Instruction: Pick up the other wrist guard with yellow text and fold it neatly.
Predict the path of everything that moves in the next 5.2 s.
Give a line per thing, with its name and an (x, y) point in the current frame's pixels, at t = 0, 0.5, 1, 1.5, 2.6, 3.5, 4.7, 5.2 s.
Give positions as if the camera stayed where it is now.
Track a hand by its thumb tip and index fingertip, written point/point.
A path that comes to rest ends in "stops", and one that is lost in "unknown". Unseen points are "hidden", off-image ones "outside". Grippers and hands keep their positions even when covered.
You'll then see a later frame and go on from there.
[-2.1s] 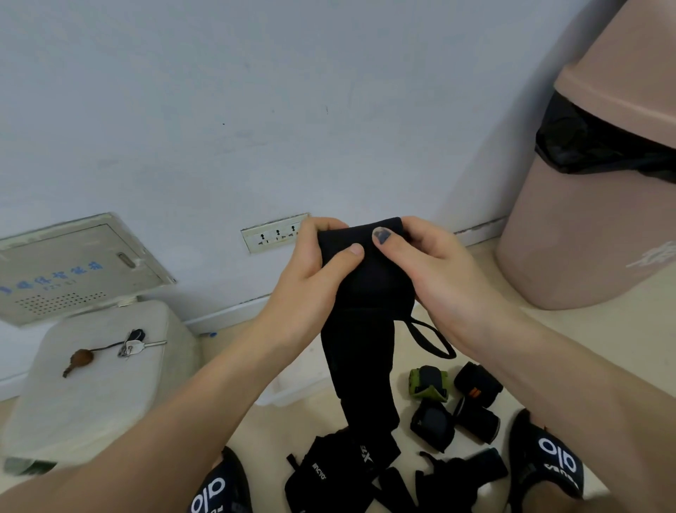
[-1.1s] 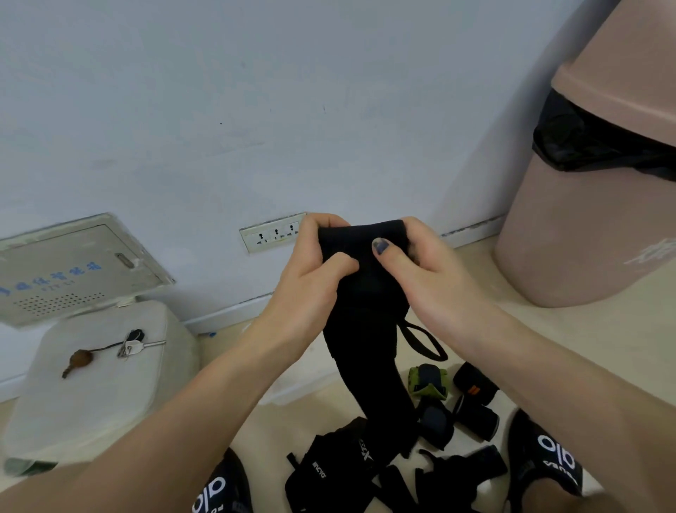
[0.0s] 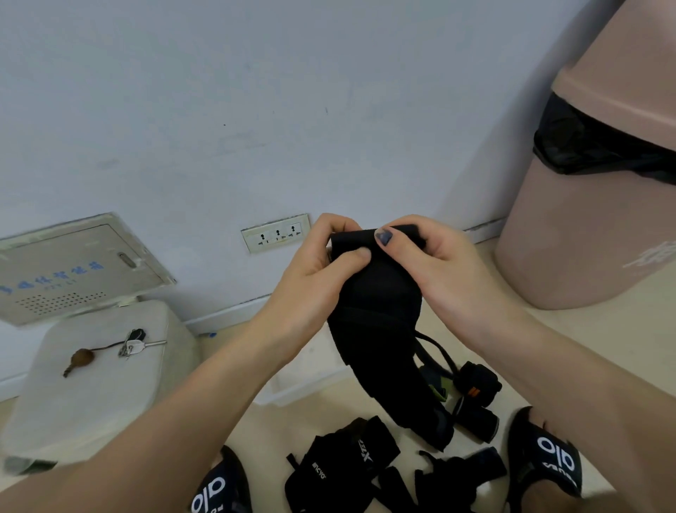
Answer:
black wrist guard with yellow text: (376, 305) (361, 308) (373, 304) (360, 307) (350, 296) (369, 302) (352, 286) (347, 288)
left hand: (367, 248)/(369, 241) (361, 247)/(371, 234) (356, 247)/(370, 243) (355, 247)/(360, 237) (345, 245)/(355, 231) (346, 253)/(359, 221) (348, 238)/(353, 223) (343, 234)/(348, 220)
right hand: (381, 233)/(370, 246) (380, 231)/(362, 247) (379, 245)/(370, 235) (375, 251)/(374, 240) (377, 241)/(367, 241) (377, 249)/(373, 231) (384, 270)/(386, 258) (383, 289)/(353, 251)

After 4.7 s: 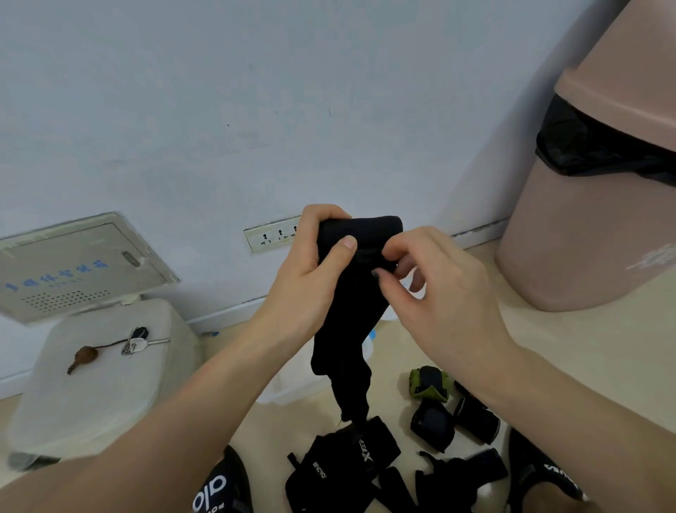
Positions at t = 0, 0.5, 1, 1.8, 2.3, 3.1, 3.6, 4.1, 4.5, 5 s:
black wrist guard with yellow text: (354, 286) (349, 287) (346, 294) (360, 286) (366, 295) (373, 295) (365, 296) (371, 294) (378, 300) (373, 311)
left hand: (350, 238)/(355, 223) (345, 234)/(351, 220) (343, 235)/(348, 222) (350, 231)/(354, 220) (358, 239)/(365, 222) (357, 237)/(363, 230) (362, 252)/(361, 234) (356, 251)/(363, 232) (364, 273)/(372, 244) (365, 275)/(370, 246)
right hand: (386, 270)/(388, 258) (385, 288)/(354, 250) (391, 295)/(353, 251) (398, 240)/(410, 205) (386, 229)/(371, 232) (387, 257)/(386, 235) (381, 239)/(372, 229) (381, 257)/(371, 223) (405, 204)/(385, 215) (396, 210)/(372, 235)

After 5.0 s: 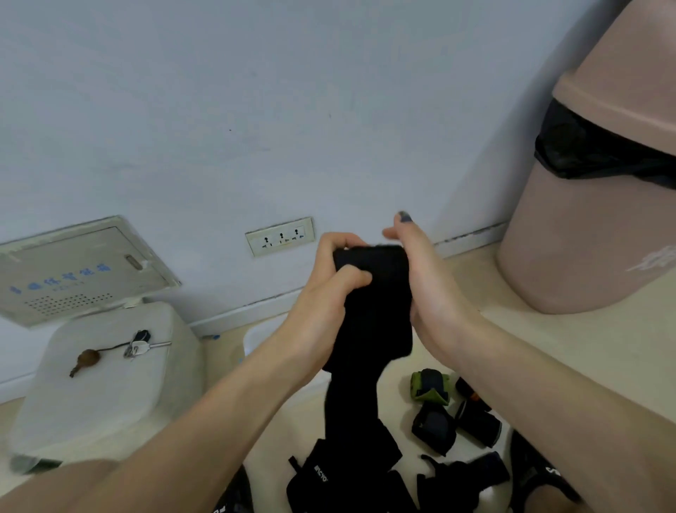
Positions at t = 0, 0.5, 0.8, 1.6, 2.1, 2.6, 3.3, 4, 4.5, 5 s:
black wrist guard with yellow text: (374, 312) (374, 303) (375, 303) (375, 305) (379, 300) (382, 302) (381, 303) (356, 286) (376, 307) (384, 310)
left hand: (365, 277)/(370, 248) (354, 264)/(361, 231) (361, 242)/(368, 236) (365, 257)/(371, 239) (367, 239)/(369, 236) (366, 269)/(372, 238) (368, 270)/(372, 235) (345, 247)/(345, 227) (370, 280)/(371, 251) (380, 285)/(377, 262)
right hand: (395, 212)/(372, 237) (376, 225)/(363, 242) (378, 232)/(369, 242) (396, 228)/(355, 254) (381, 237)/(374, 244) (387, 235)/(377, 246) (387, 237)/(377, 242) (446, 193)/(420, 204) (392, 227)/(370, 251) (401, 228)/(376, 257)

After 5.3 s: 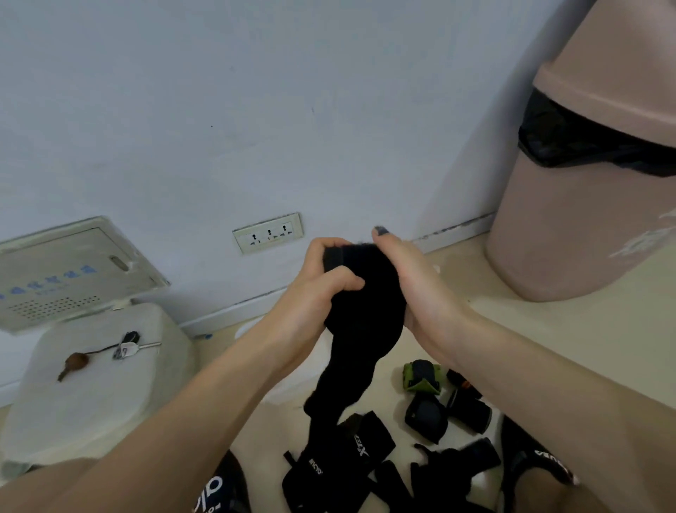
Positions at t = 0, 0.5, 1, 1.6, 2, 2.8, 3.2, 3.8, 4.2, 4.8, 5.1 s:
black wrist guard with yellow text: (367, 301) (369, 289) (352, 293) (343, 299) (348, 293) (340, 297) (357, 293) (366, 297) (355, 291) (351, 283) (356, 281)
left hand: (358, 284)/(358, 250) (366, 246)/(358, 235) (350, 259)/(350, 231) (347, 280)/(351, 237) (346, 243)/(345, 232) (341, 278)/(352, 232) (360, 260)/(358, 245) (375, 270)/(367, 248) (366, 273)/(354, 238) (355, 272)/(336, 219) (352, 241)/(359, 243)
right hand: (370, 225)/(357, 251) (369, 235)/(372, 230) (370, 232)/(357, 237) (355, 235)/(346, 250) (352, 247)/(355, 242) (363, 238)/(355, 266) (386, 214)/(369, 235) (384, 215)/(357, 242) (371, 224)/(356, 242) (366, 228)/(357, 234) (367, 226)/(364, 227)

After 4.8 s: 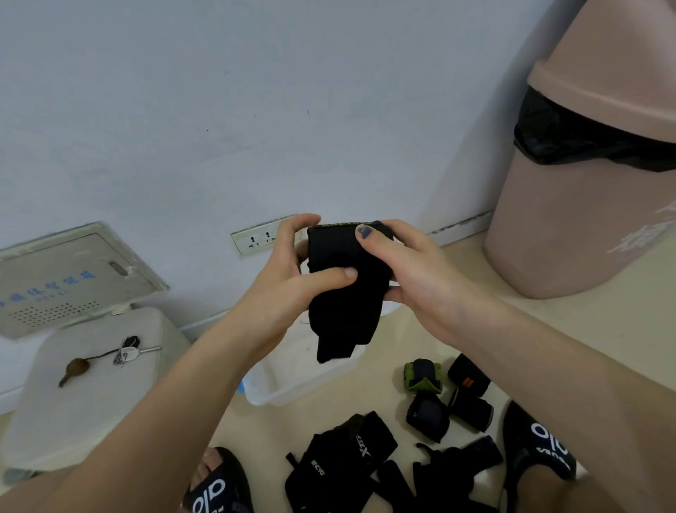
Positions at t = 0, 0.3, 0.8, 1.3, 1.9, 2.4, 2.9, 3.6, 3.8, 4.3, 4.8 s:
black wrist guard with yellow text: (348, 283) (353, 281) (345, 283) (339, 275) (330, 266) (331, 262) (359, 287) (377, 305) (377, 308) (402, 321) (411, 374)
left hand: (351, 273)/(332, 220) (347, 242)/(355, 244) (330, 239)/(366, 255) (328, 246)/(328, 234) (329, 255)/(306, 228) (335, 263)/(316, 231) (355, 290)/(364, 275) (377, 281)/(362, 269) (375, 280)/(374, 259) (386, 282)/(394, 295) (416, 325)/(416, 341)
right hand: (361, 229)/(353, 235) (362, 227)/(360, 228) (341, 255)/(344, 228) (360, 229)/(329, 257) (350, 300)/(350, 286) (371, 270)/(364, 273) (384, 248)/(383, 278) (378, 262)/(366, 276) (385, 267)/(382, 268) (409, 268)/(397, 264) (411, 402)/(411, 350)

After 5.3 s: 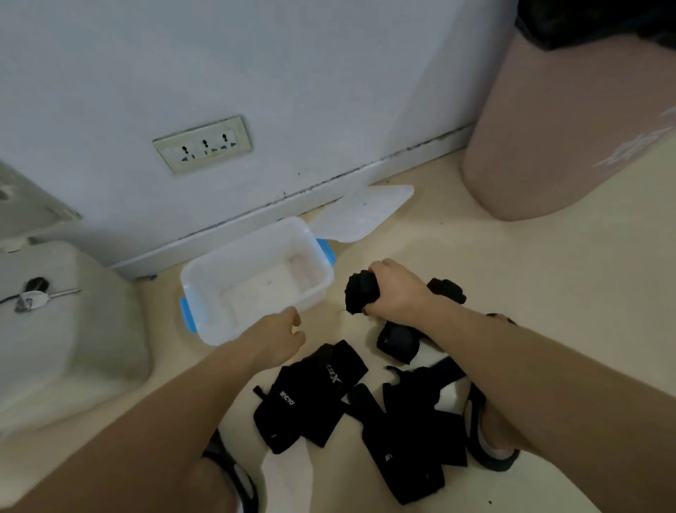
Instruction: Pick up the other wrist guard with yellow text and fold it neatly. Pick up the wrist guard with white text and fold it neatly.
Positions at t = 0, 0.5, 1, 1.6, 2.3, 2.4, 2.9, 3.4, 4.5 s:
black wrist guard with yellow text: (361, 291) (349, 302) (356, 303) (356, 303) (356, 303) (356, 303) (356, 303) (356, 303) hidden
black wrist guard with white text: (288, 407) (297, 405) (299, 402) (310, 450) (304, 459) (301, 460) (279, 485) (286, 397) (271, 243)
black wrist guard with white text: (404, 453) (404, 453) (404, 453) (400, 465) (399, 476) (404, 474) (425, 434) (433, 342) (362, 270)
left hand: (301, 329)/(297, 319) (298, 395)/(300, 364) (294, 404)/(291, 388) (302, 436)/(309, 425) (307, 443)/(299, 414) (305, 437)/(298, 409) (311, 365)/(308, 362) (273, 233)/(284, 223) (258, 102)/(282, 119)
right hand: (364, 306)/(370, 280) (356, 307)/(356, 289) (388, 339)/(392, 330) (402, 486)/(416, 445) (390, 464)/(410, 446) (385, 459)/(405, 437) (423, 408)/(386, 374) (411, 275)/(370, 270) (302, 198)/(288, 209)

